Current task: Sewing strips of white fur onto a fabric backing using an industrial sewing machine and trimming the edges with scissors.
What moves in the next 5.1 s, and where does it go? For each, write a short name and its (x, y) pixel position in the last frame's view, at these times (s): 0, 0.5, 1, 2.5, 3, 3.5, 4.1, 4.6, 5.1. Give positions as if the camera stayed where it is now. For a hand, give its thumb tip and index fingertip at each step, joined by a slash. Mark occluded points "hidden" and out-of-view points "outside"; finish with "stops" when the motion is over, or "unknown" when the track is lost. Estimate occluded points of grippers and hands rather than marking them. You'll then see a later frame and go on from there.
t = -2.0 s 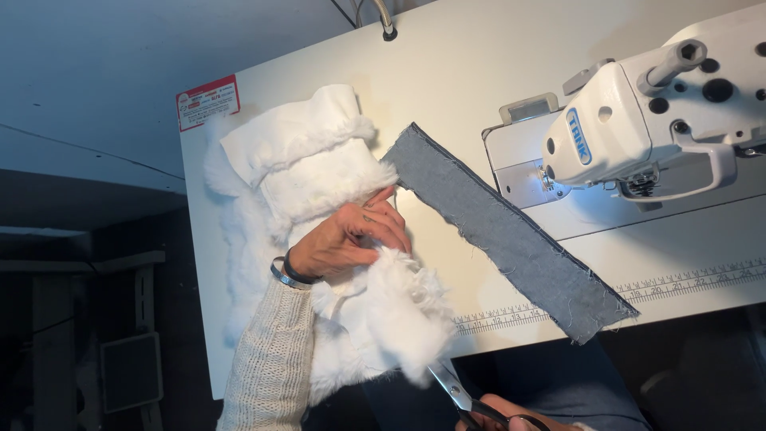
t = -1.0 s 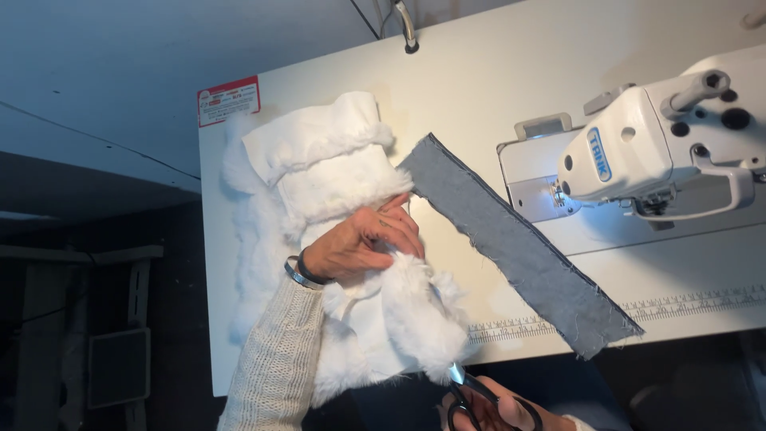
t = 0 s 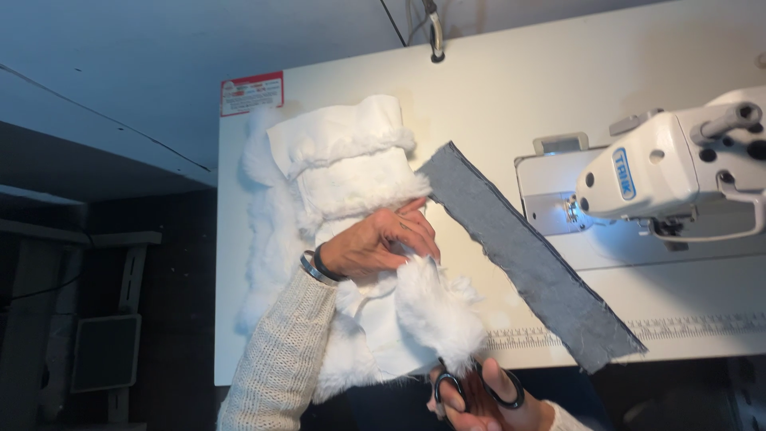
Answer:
white fur panel on fabric backing: (343, 239) (345, 243) (346, 243) (311, 209) (292, 259) (271, 297) (297, 319) (363, 307) (365, 300)
black-handled scissors: (470, 376) (469, 377) (510, 398) outside outside outside stops
grey denim strip: (530, 256) (530, 256) (530, 256) (530, 256) (530, 256) (372, 180) (323, 165) (426, 96) (426, 96)
white fur offcut: (440, 318) (441, 322) (482, 330) hidden hidden hidden hidden hidden hidden
left hand: (410, 271)/(424, 266) (411, 272)/(428, 265) (420, 292)/(429, 278) (368, 273)/(376, 265) (368, 289)/(371, 281) (353, 334)/(359, 311) (384, 320)/(384, 297) (475, 334)/(475, 311) (471, 330)/(474, 313)
right hand: (500, 358)/(460, 404) (498, 349)/(462, 402) (531, 384)/(479, 394) outside outside (387, 275)/(373, 236) (376, 236)/(361, 209) (507, 392)/(521, 350) (520, 352)/(532, 347)

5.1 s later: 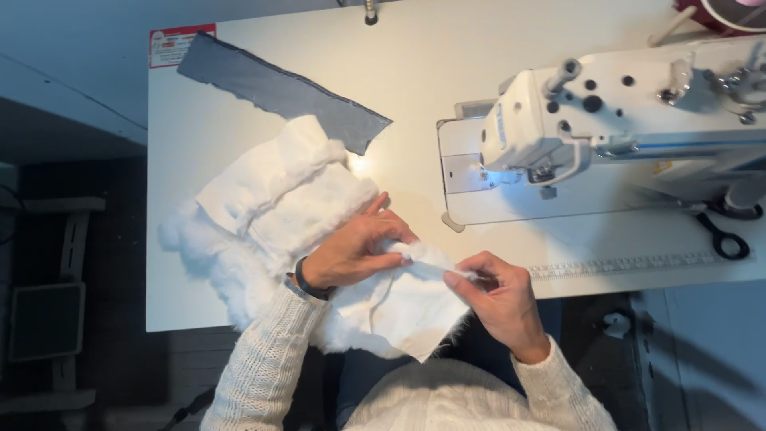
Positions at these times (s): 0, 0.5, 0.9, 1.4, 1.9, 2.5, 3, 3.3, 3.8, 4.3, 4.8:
white fur panel on fabric backing: (309, 239) (305, 238) (333, 209) (366, 175) (365, 190) (366, 170) (383, 168) (393, 167) (398, 193) (380, 168) (377, 143)
left hand: (404, 265)/(408, 251) (405, 262)/(406, 244) (416, 192)/(408, 152) (459, 204)/(463, 158) (467, 171)/(454, 150) (473, 145)/(464, 122) (480, 154)/(478, 117) (487, 155)/(489, 111) (431, 194)/(437, 148) (289, 204)/(311, 173) (437, 243)/(434, 234)
right hand: (447, 283)/(457, 280) (441, 286)/(447, 268) (444, 229)/(436, 203) (494, 236)/(480, 193) (500, 245)/(475, 204) (495, 215)/(492, 188) (496, 206)/(492, 186) (491, 203)/(498, 182) (500, 220)/(501, 209) (490, 196)/(503, 186) (502, 193)/(513, 186)

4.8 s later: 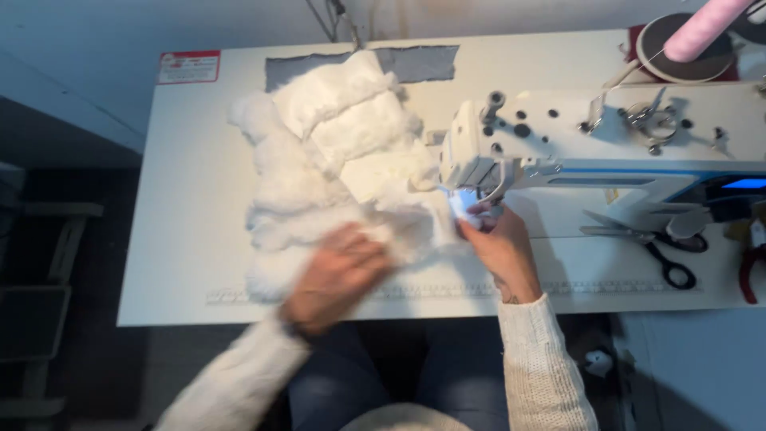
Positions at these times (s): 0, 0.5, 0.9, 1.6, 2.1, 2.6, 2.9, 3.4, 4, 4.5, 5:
white fur panel on fabric backing: (341, 174) (330, 189) (328, 209) (338, 208) (329, 205) (320, 199) (326, 197) (321, 194) (321, 198) (317, 191) (317, 188)
left hand: (390, 268)/(388, 259) (435, 226)/(433, 227) (447, 251)/(447, 253) (443, 291)/(454, 277) (423, 242)/(429, 221) (433, 237)/(435, 214) (431, 238)/(433, 213) (430, 235)/(432, 209) (429, 228)/(431, 201) (423, 216)/(425, 192) (421, 210)/(421, 190)
right hand: (455, 224)/(467, 217) (483, 211)/(483, 214) (462, 220)/(459, 226) (462, 261)/(441, 237) (463, 263)/(439, 243) (463, 263)/(436, 240) (462, 265)/(435, 240) (462, 263)/(432, 238) (461, 264)/(433, 240) (455, 259)/(432, 235) (453, 257)/(433, 236)

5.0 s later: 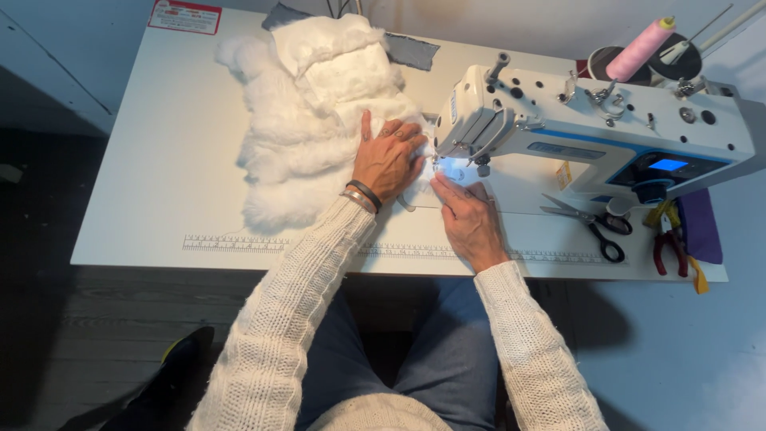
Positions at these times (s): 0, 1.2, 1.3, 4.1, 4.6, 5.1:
white fur panel on fabric backing: (329, 122) (329, 104) (323, 103) (321, 177) (333, 211) (269, 225)
left hand: (420, 161)/(423, 143) (430, 130)/(440, 112) (430, 127)/(439, 110) (443, 194)/(434, 194) (438, 291)/(435, 274) (387, 287)/(376, 274)
right hand: (445, 203)/(430, 182) (502, 210)/(508, 186) (524, 208)/(537, 186) unknown

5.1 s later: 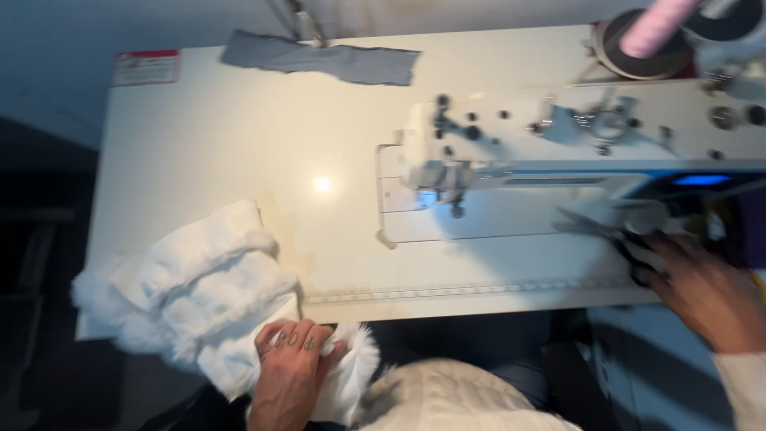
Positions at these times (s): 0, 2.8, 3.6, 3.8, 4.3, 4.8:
white fur panel on fabric backing: (215, 309) outside outside outside outside outside
black-handled scissors: (620, 242) (339, 279) (339, 279) hidden hidden hidden
left hand: (347, 345)/(334, 333) outside outside outside outside outside
right hand: (659, 275)/(660, 243) outside outside outside outside outside

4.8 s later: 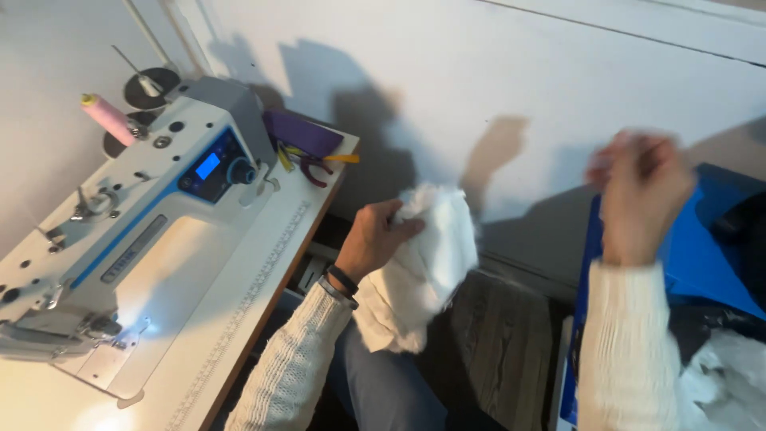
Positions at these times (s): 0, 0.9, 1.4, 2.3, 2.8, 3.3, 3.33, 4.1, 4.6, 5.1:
white fur panel on fabric backing: (416, 266) (401, 227) (373, 216) (386, 288) (461, 214) (450, 224) (451, 230) (451, 254) (482, 216) (431, 222)
left hand: (421, 227)/(408, 223) (383, 203)/(375, 200) (362, 195)/(349, 194) (371, 262)/(361, 244) (447, 178)/(440, 161) (429, 166)/(434, 176) (427, 170)/(432, 183) (400, 206)/(406, 192) (409, 135)/(415, 132) (407, 210)/(412, 209)
right hand: (600, 145)/(589, 154) (624, 181)/(603, 185) (493, 279)/(480, 319) (558, 214)/(565, 174) (555, 177)/(551, 171) (487, 206)/(490, 190) (487, 206)/(490, 191) (521, 271)/(519, 246) (581, 231)/(576, 199) (501, 253)/(501, 241)

